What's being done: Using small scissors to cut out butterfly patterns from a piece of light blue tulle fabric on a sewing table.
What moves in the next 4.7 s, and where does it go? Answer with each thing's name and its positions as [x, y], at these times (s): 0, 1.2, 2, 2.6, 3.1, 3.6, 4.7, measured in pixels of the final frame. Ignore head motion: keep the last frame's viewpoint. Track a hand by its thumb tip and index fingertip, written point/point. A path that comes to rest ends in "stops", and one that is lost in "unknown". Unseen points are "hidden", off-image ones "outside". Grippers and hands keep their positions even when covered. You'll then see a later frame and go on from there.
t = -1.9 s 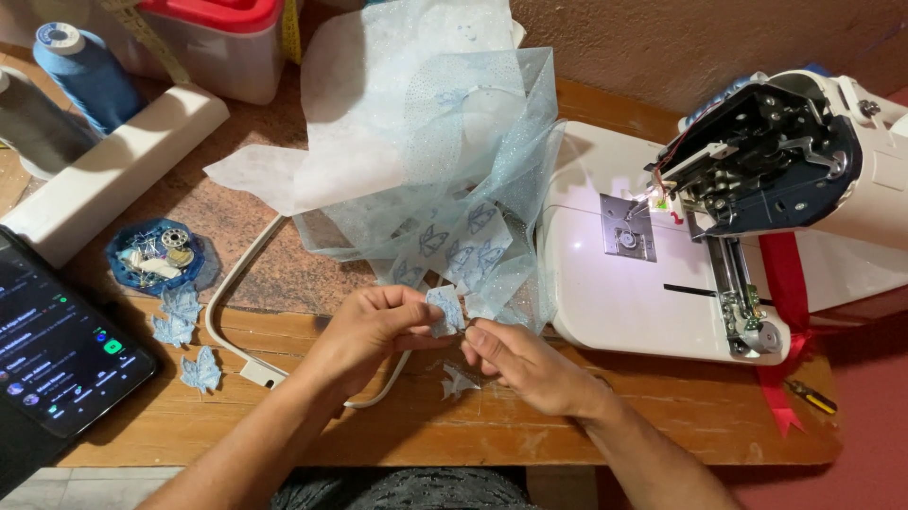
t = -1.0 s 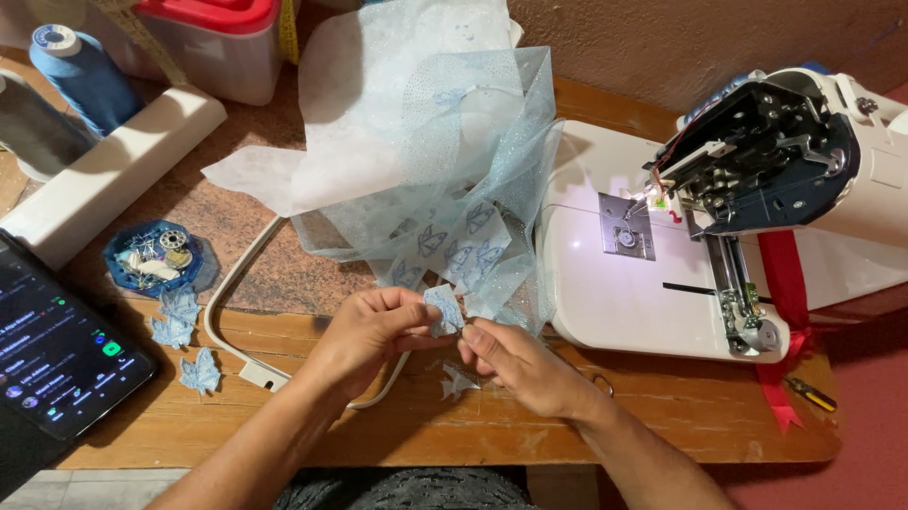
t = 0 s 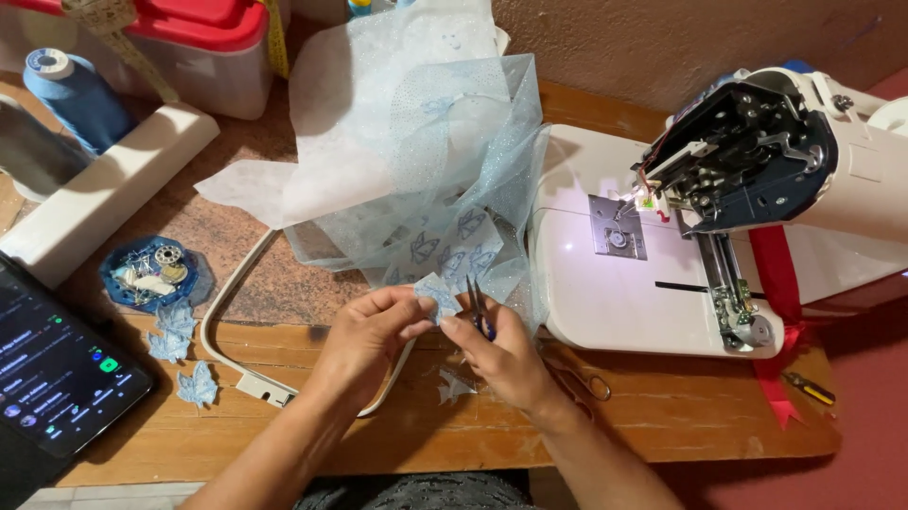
small blue-handled thread snips: [480, 310] [469, 331] [468, 330] [467, 329] [465, 327] [466, 325] [472, 361]
blue embroidered butterfly cutout: [437, 297] [442, 296] [442, 296] [442, 298] [442, 302] [443, 301] [428, 336]
left hand: [430, 303]/[430, 300] [435, 300]/[430, 312] [435, 302]/[427, 312] [437, 303]/[427, 314] [436, 310]/[426, 317] [438, 309]/[428, 318] [426, 341]/[421, 334]
right hand: [445, 319]/[445, 322] [476, 311]/[452, 342] [477, 314]/[452, 345] [475, 319]/[459, 354] [473, 323]/[461, 357] [473, 323]/[465, 357] [483, 350]/[484, 394]

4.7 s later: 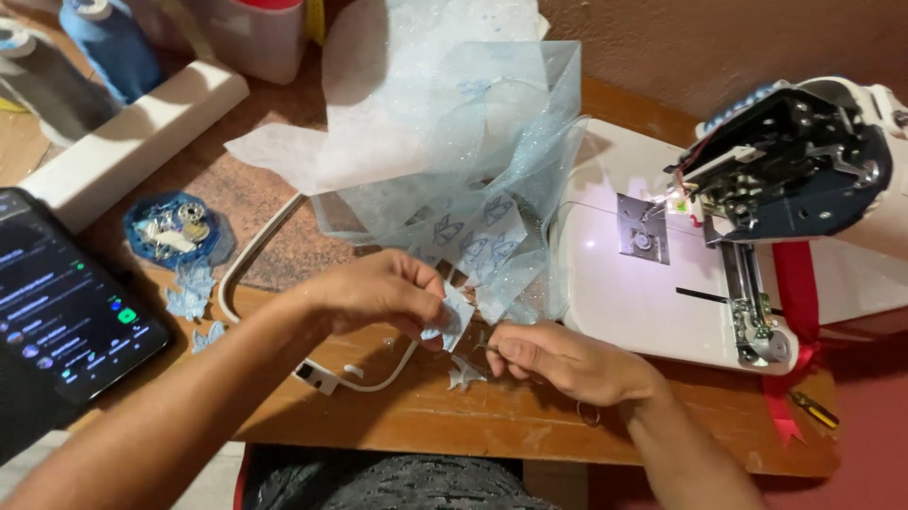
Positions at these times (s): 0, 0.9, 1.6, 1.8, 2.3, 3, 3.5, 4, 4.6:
small blue-handled thread snips: [492, 347] [464, 344] [465, 343] [476, 362] [487, 316] [481, 311] stops
blue embroidered butterfly cutout: [450, 317] [438, 329] [439, 328] [439, 304] [456, 289] [460, 290] stops
left hand: [448, 322]/[443, 316] [437, 326]/[442, 321] [438, 329]/[447, 322] [437, 308]/[442, 303] [448, 295]/[438, 297] [449, 297]/[442, 300] [446, 297]/[439, 302] [449, 302]/[443, 305] [451, 301]/[447, 305]
right hand: [506, 337]/[501, 382] [462, 335]/[473, 377] [464, 333]/[476, 373] [477, 353]/[479, 385] [497, 306]/[470, 337] [488, 299]/[470, 333] stops

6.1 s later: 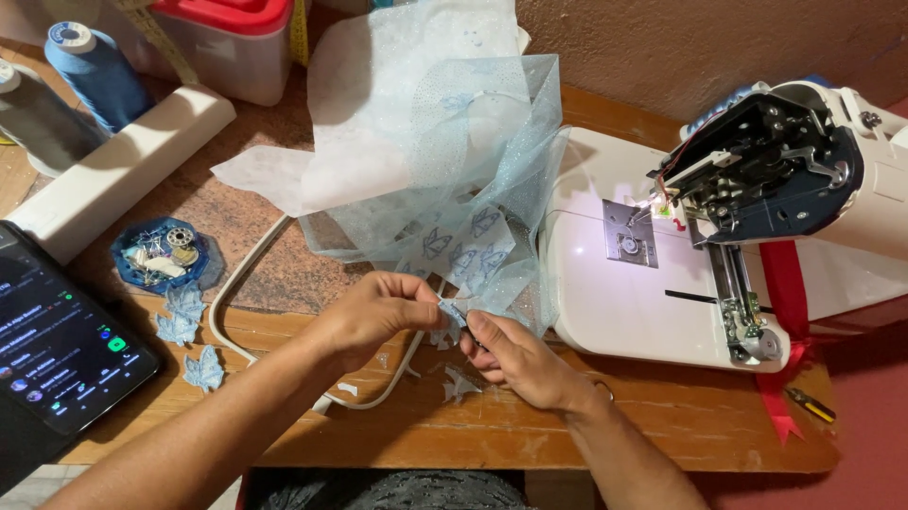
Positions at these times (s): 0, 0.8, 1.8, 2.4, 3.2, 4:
small blue-handled thread snips: [471, 331] [471, 330] [473, 331] [471, 328] [519, 286] [508, 341]
blue embroidered butterfly cutout: [451, 312] [454, 310] [459, 308] [459, 307] [456, 311] [460, 284]
left hand: [454, 319]/[446, 317] [456, 318]/[449, 316] [462, 319]/[454, 319] [461, 316]/[457, 316] [443, 333]/[446, 318] [445, 294]/[443, 302]
right hand: [478, 307]/[465, 351] [480, 307]/[463, 351] [478, 304]/[458, 345] [478, 300]/[455, 341] [472, 336]/[491, 296] [523, 310]/[480, 321]

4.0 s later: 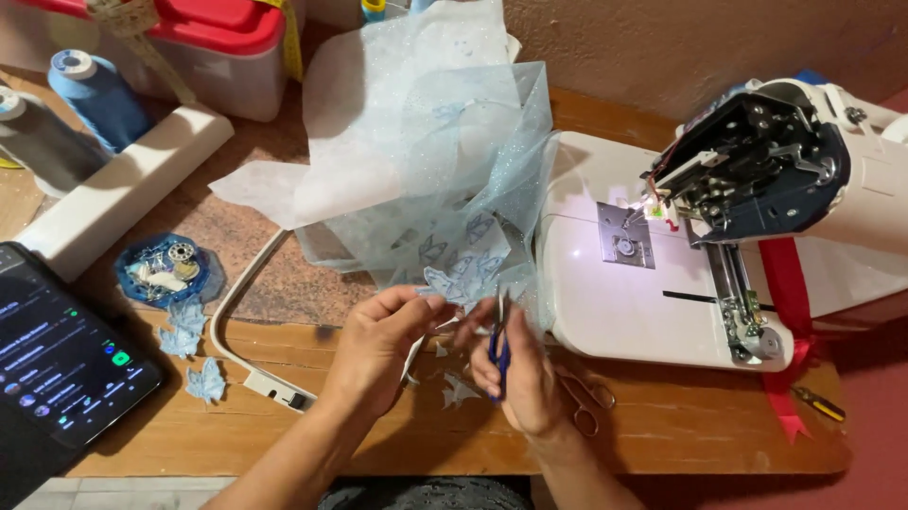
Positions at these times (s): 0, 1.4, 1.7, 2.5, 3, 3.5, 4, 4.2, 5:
small blue-handled thread snips: [499, 344] [468, 335] [468, 334] [471, 338] [469, 332] [476, 327] stops
right hand: [513, 313]/[471, 325] [478, 321]/[456, 355] [478, 323]/[462, 358] [478, 325]/[470, 362] [477, 331]/[478, 367] [488, 313]/[483, 361] [481, 315]/[480, 362] [478, 318]/[479, 362] [478, 324]/[482, 364]

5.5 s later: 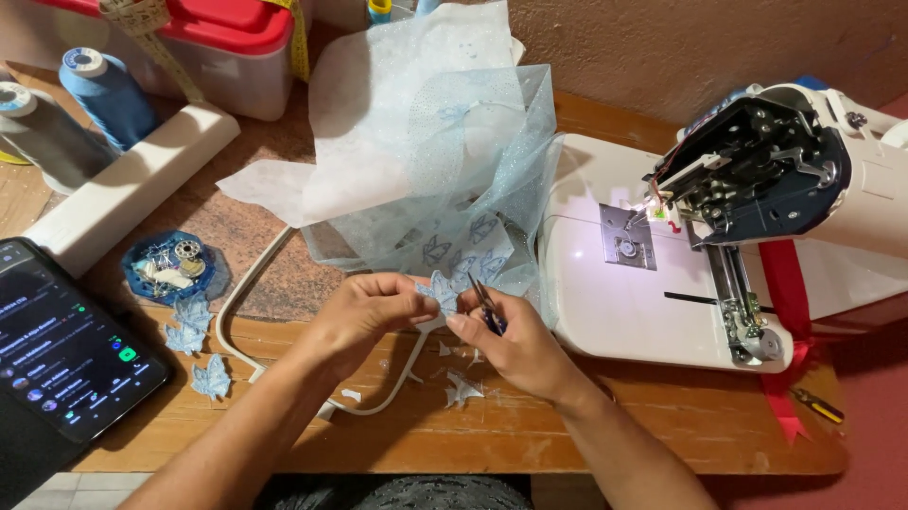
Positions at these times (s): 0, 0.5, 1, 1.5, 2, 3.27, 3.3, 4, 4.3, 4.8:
small blue-handled thread snips: [487, 306] [482, 303] [521, 336] [533, 359] [555, 362] [484, 390] [483, 390] [468, 345] [461, 345] [447, 343]
blue embroidered butterfly cutout: [441, 293] [435, 294] [407, 365] [185, 397] [186, 338] [196, 327] stops
light blue tulle with white backing: [461, 195] [461, 195] [461, 195] [461, 195] [461, 195] [465, 215] stops
left hand: [429, 303]/[420, 306] [423, 305]/[416, 308] [392, 368]/[391, 381] [165, 412]/[181, 415] [177, 338]/[161, 371] [419, 342]/[396, 284] [417, 347]/[388, 285] [427, 365]/[446, 320] [436, 374]/[445, 319] [431, 384]/[446, 335]
right hand: [451, 319]/[448, 318] [446, 324]/[444, 312] [491, 343]/[483, 332] [497, 376]/[491, 360] [516, 375]/[512, 362] [500, 391]/[462, 385] [495, 393]/[459, 389] [475, 342]/[478, 383] [474, 340]/[477, 380] [459, 338]/[464, 377]

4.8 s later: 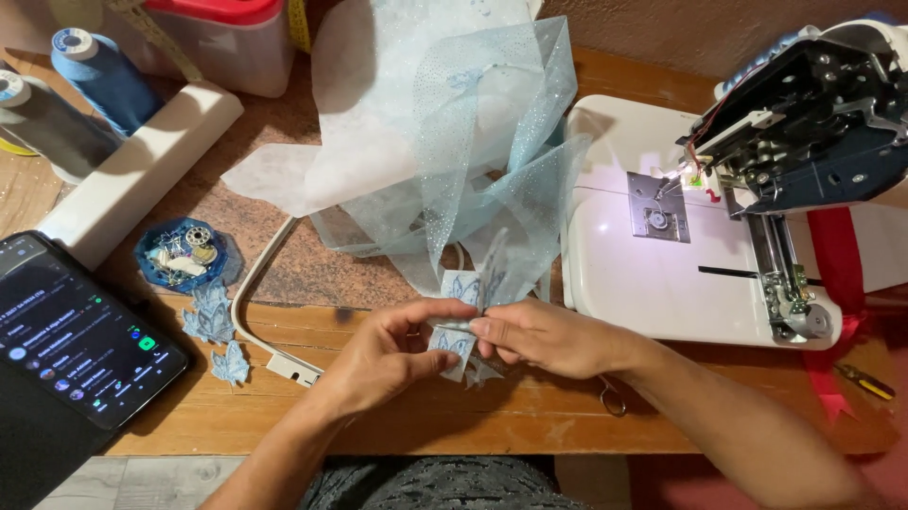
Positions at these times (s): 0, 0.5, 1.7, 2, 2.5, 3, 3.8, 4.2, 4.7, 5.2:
small blue-handled thread snips: [468, 329] [468, 327] [469, 315] [531, 330] [545, 292] [511, 337] [503, 320] stops
light blue tulle with white backing: [477, 187] [476, 183] [474, 167] stops
square fabric piece with blue butterfly: [451, 348] [449, 351] [414, 331] [401, 324] [485, 297] [483, 272] stops
left hand: [452, 372]/[467, 320] [448, 371]/[464, 307] [411, 351]/[438, 252] [398, 334]/[386, 231] [476, 309]/[477, 309] [482, 284]/[477, 298] [488, 285]/[488, 293] [488, 286]/[490, 296] [484, 288]/[481, 298] [485, 290]/[480, 294]
right hand: [480, 323]/[486, 363] [475, 320]/[482, 361] [473, 311]/[471, 351] [543, 322]/[500, 334] [505, 313]/[511, 285] [523, 321]/[486, 337] [514, 308]/[490, 346] [514, 310]/[482, 332] stops

